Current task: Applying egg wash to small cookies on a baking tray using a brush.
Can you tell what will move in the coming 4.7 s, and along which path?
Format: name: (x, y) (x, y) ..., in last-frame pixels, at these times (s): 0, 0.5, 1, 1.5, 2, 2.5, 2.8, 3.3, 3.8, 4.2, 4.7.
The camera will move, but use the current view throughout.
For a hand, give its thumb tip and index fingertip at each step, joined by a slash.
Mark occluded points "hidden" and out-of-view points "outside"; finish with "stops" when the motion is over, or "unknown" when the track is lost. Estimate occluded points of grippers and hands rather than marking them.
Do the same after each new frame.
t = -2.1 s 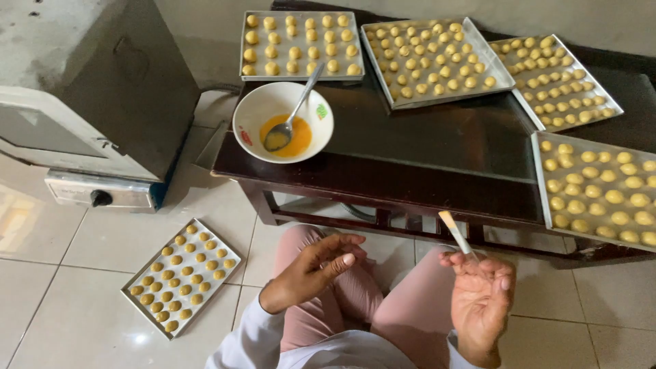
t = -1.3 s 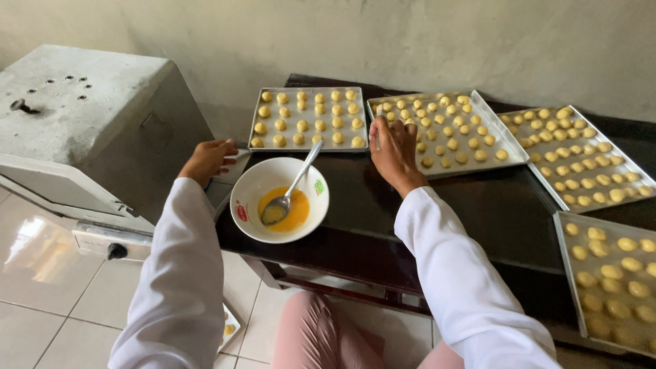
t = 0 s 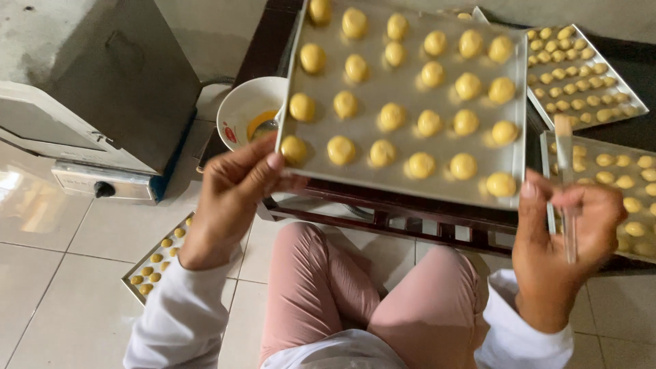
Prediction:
small pastry brush with clear handle: (567, 190) (525, 258) (491, 196) (309, 107) (322, 102) (376, 113) (376, 143) (378, 133) (371, 134) (372, 134) (399, 140)
metal baking tray with 24 dough balls: (405, 97) (414, 199) (397, 192) (401, 207) (403, 208) stops
left hand: (277, 163)/(287, 134) (324, 235)/(331, 216) (326, 239)/(322, 207) (341, 258)/(336, 229) (341, 260)/(343, 236) (337, 261)/(343, 237) (337, 259)/(344, 236) (340, 263)/(343, 236) stops
right hand: (532, 183)/(566, 199) (497, 257)/(521, 262) (514, 194)/(501, 192) (303, 104)/(308, 104) (315, 97)/(324, 99) (392, 96)/(390, 103) (365, 145)/(371, 143) (368, 130)/(373, 133) (359, 134)/(368, 138) (362, 133)/(369, 135) (392, 135)/(396, 138)

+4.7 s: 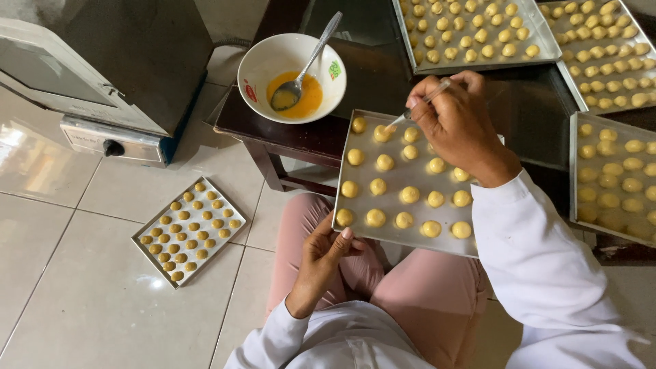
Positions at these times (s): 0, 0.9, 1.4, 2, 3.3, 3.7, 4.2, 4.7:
small pastry brush with clear handle: (417, 107) (411, 102) (417, 99) (413, 106) (411, 111) (414, 133) stops
right hand: (411, 100)/(414, 104) (403, 95)/(408, 98) (407, 93)/(411, 96) (405, 100)/(410, 104) (404, 109)/(407, 112) (402, 131)/(411, 133) (410, 132)/(417, 131) (407, 135)/(414, 137)

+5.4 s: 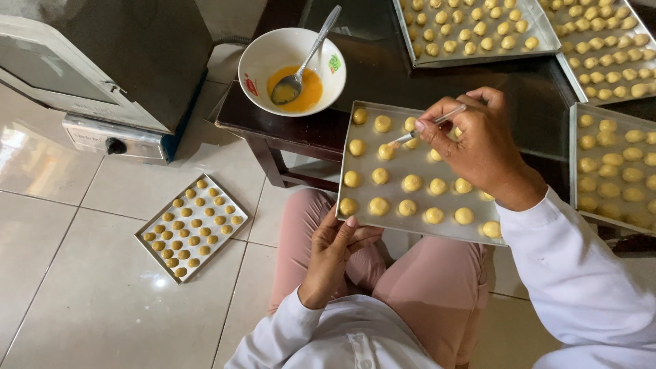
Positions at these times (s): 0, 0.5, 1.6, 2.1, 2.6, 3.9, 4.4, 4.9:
small pastry brush with clear handle: (428, 126) (425, 132) (390, 127) (389, 123) (392, 120) (381, 115) (328, 64) (400, 82)
left hand: (352, 222)/(346, 198) (340, 217)/(351, 199) (340, 217)/(349, 201) (341, 217)/(350, 201) (341, 218)/(350, 201) (355, 222)/(354, 200) (355, 223)/(363, 205) (355, 226)/(361, 209)
right hand: (415, 127)/(420, 128) (414, 131)/(420, 133) (375, 127)/(384, 129) (377, 119)/(383, 125) (382, 115)/(388, 121) (371, 109)/(378, 115) (322, 59)/(327, 60) (404, 69)/(408, 70)

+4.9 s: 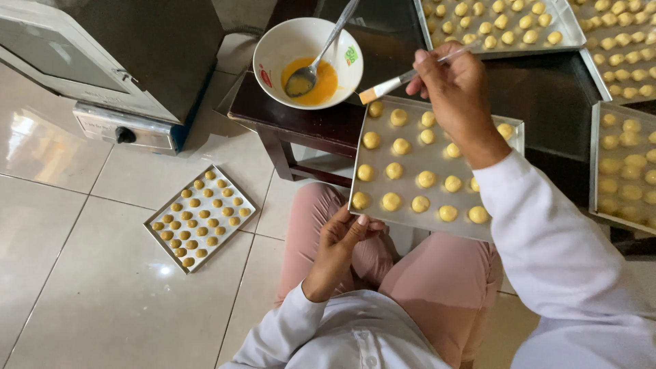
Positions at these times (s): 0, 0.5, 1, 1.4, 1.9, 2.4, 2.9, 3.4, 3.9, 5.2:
small pastry brush with clear handle: (415, 73) (419, 173) (404, 170) (415, 169) (412, 167) (413, 170) (408, 198) (408, 196) (407, 198) (429, 198)
left hand: (365, 219)/(371, 203) (363, 218)/(361, 196) stops
right hand: (419, 60)/(423, 61) (406, 171)/(409, 167) (390, 170)/(396, 167) (408, 165)/(409, 164) (405, 166)/(404, 162) (405, 165)/(406, 164) (397, 196)/(402, 194) (404, 192)/(401, 189) (401, 194)/(400, 194) (415, 193)/(424, 194)

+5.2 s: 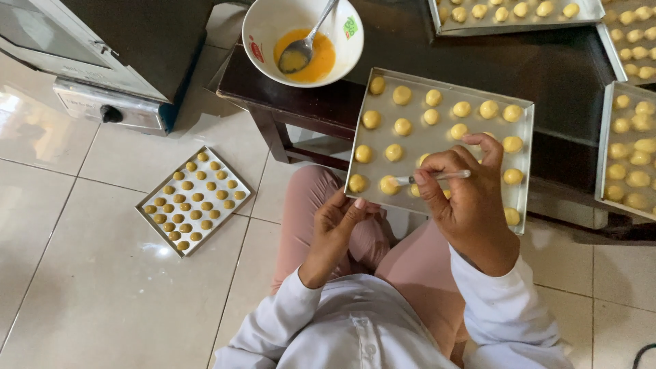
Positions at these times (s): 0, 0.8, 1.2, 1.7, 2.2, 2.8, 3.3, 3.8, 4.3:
small pastry brush with clear handle: (430, 177) (480, 139) (375, 20) (382, 25) (467, 90) (442, 140) (441, 136) (443, 174) (471, 181)
metal baking tray with 24 dough balls: (442, 149) (440, 145) (442, 146) (439, 144) (440, 144) (440, 146) (440, 146) (438, 143) (430, 138)
left hand: (362, 200)/(361, 179) (365, 201)/(375, 184) (368, 202)/(377, 187) (365, 199)/(375, 184) (367, 201)/(376, 187) (364, 199)/(368, 185) (365, 200)/(368, 186) stops
right hand: (415, 172)/(425, 173) (464, 145)/(474, 137) (370, 17)/(368, 19) (378, 13)/(388, 26) (469, 80)/(465, 85) (436, 135)/(436, 137) (438, 130)/(437, 137) (437, 168)/(437, 173) (467, 177)/(469, 177)

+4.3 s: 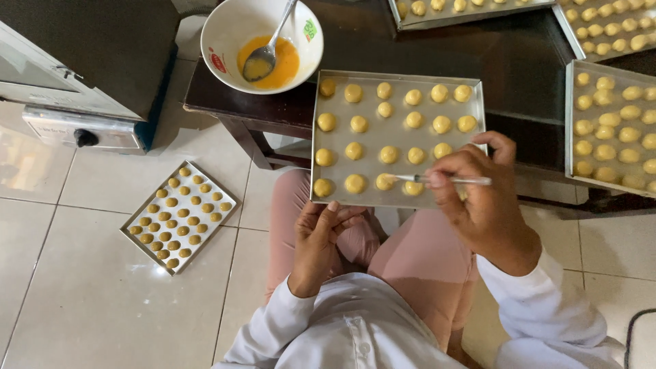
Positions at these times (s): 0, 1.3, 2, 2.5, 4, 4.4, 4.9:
small pastry brush with clear handle: (436, 179) (421, 172) (439, 134) (434, 131) (350, 27) (453, 83) (436, 144)
right hand: (431, 176)/(434, 175) (414, 165)/(416, 168) (437, 128)/(430, 136) (423, 129)/(432, 132) (353, 11)/(354, 28) (463, 70)/(451, 81) (431, 142)/(429, 141)

